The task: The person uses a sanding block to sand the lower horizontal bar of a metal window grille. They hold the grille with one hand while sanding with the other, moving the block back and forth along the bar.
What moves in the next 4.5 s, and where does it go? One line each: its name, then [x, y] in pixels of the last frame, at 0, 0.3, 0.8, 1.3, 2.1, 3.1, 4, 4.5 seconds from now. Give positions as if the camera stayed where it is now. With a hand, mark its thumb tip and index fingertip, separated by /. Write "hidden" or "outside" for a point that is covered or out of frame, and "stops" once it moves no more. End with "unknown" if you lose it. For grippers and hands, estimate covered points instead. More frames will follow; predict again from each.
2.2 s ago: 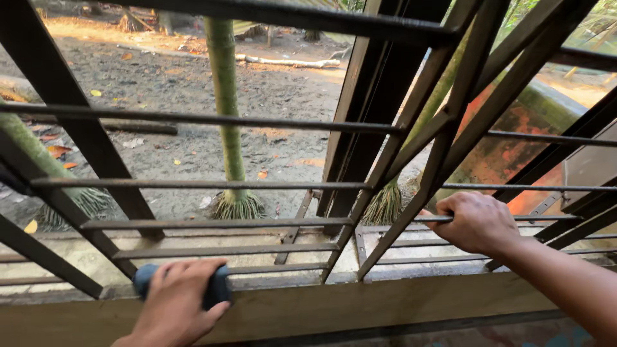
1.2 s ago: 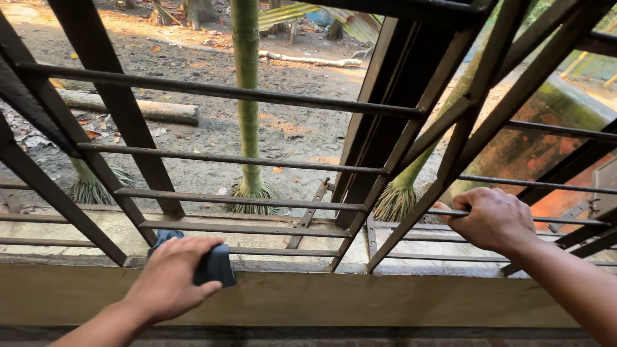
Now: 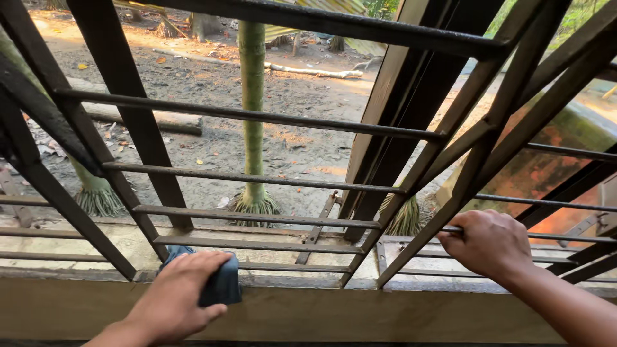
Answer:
dark blue sanding block: [204, 274] [223, 277] [297, 277] [201, 270] [277, 276] [293, 275] [216, 273] [293, 274]
left hand: [225, 310]/[230, 249] [264, 308]/[256, 251] [327, 330]/[332, 261] [226, 300]/[228, 246] [315, 327]/[313, 259] [337, 321]/[325, 255] [263, 300]/[256, 250] [330, 321]/[330, 258]

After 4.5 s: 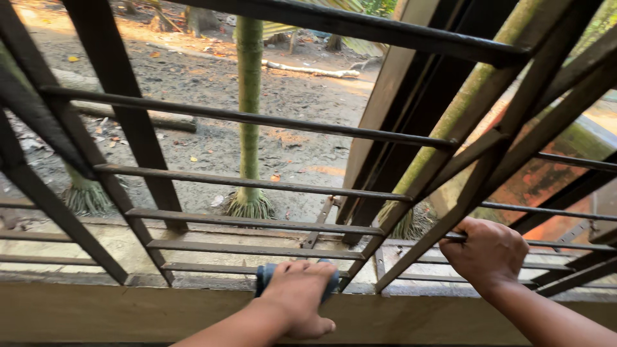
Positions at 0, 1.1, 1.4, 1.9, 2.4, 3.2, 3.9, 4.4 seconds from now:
dark blue sanding block: [294, 280] [304, 286] [229, 284] [202, 278] [308, 284] [225, 281] [244, 285] [220, 281]
left hand: [332, 328]/[332, 264] [352, 335]/[342, 265] [263, 321]/[266, 260] [243, 314]/[238, 254] [365, 322]/[341, 262] [257, 314]/[252, 254] [261, 319]/[269, 265] [250, 336]/[251, 257]

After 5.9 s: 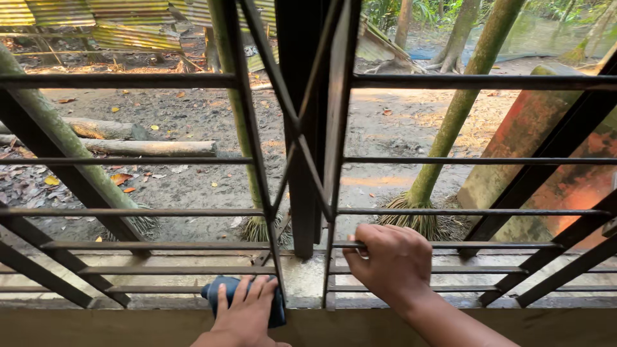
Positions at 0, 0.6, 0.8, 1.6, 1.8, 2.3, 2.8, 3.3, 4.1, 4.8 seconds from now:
dark blue sanding block: [244, 298] [241, 297] [240, 299] [164, 296] [172, 297] [209, 297] [180, 298] [135, 308] [138, 300] [141, 296]
left hand: outside/[271, 280] [287, 341]/[264, 280] [278, 337]/[268, 280] [159, 338]/[187, 273] [160, 344]/[184, 275] outside/[250, 282] [188, 343]/[215, 277] [152, 319]/[164, 289] [157, 332]/[171, 286] [168, 317]/[177, 269]
right hand: [347, 242]/[362, 249] [350, 249]/[363, 248] [349, 248]/[360, 245] [357, 248]/[369, 235] [362, 239]/[382, 236] [358, 246]/[371, 236] [358, 247]/[373, 236] [355, 245]/[372, 235] [344, 239]/[369, 237] [348, 247]/[360, 238]

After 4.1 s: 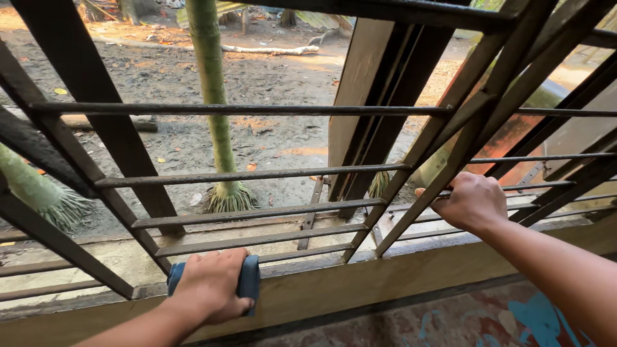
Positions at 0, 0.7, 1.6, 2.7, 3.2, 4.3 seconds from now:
dark blue sanding block: [216, 279] [214, 275] [322, 261] [218, 275] [290, 264] [234, 276]
left hand: [251, 305]/[244, 260] [249, 290]/[243, 242] [353, 286]/[338, 237] [244, 291]/[231, 249] [328, 305]/[318, 237] [281, 304]/[274, 240]
right hand: [418, 193]/[433, 190] [426, 199]/[431, 191] [435, 203]/[448, 199] [419, 199]/[431, 193] [420, 200]/[430, 189] [418, 194]/[436, 185]

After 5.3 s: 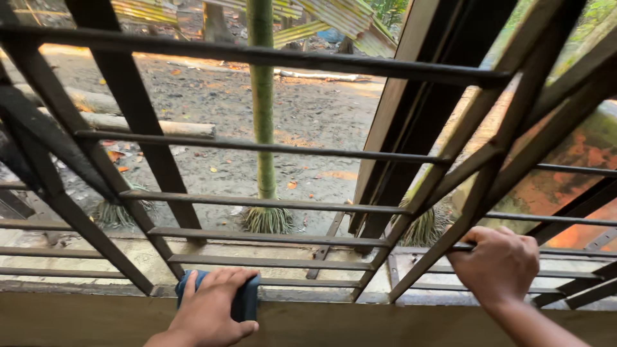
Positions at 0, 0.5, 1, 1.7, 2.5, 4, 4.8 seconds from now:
dark blue sanding block: [220, 294] [243, 299] [325, 301] [227, 289] [316, 297] [259, 300] [276, 299]
left hand: [253, 329]/[252, 268] [283, 320]/[269, 275] [372, 337]/[349, 273] [270, 314]/[252, 273] [351, 346]/[339, 276] [276, 336]/[285, 278] outside/[310, 273]
right hand: [443, 241]/[461, 242] [444, 251]/[455, 246] [449, 250]/[458, 243] [459, 260]/[458, 237] [447, 253]/[455, 240] [437, 264]/[447, 241] [434, 266]/[453, 233]

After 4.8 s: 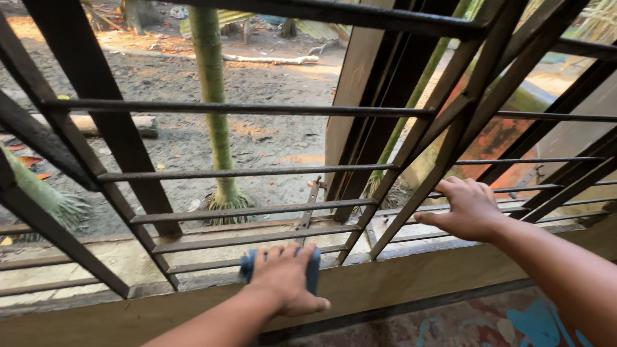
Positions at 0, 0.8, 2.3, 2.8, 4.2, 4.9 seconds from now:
dark blue sanding block: [282, 269] [217, 279] [314, 262] [313, 260] [200, 278] [290, 266]
left hand: [325, 308]/[310, 241] [243, 312]/[246, 248] [355, 286]/[330, 242] [352, 301]/[332, 239] [243, 296]/[239, 247] [325, 300]/[318, 241]
right hand: [419, 219]/[431, 189] [419, 218]/[432, 189] [429, 210]/[435, 193] [427, 209]/[435, 191] [417, 206]/[425, 199] [414, 207]/[420, 205]

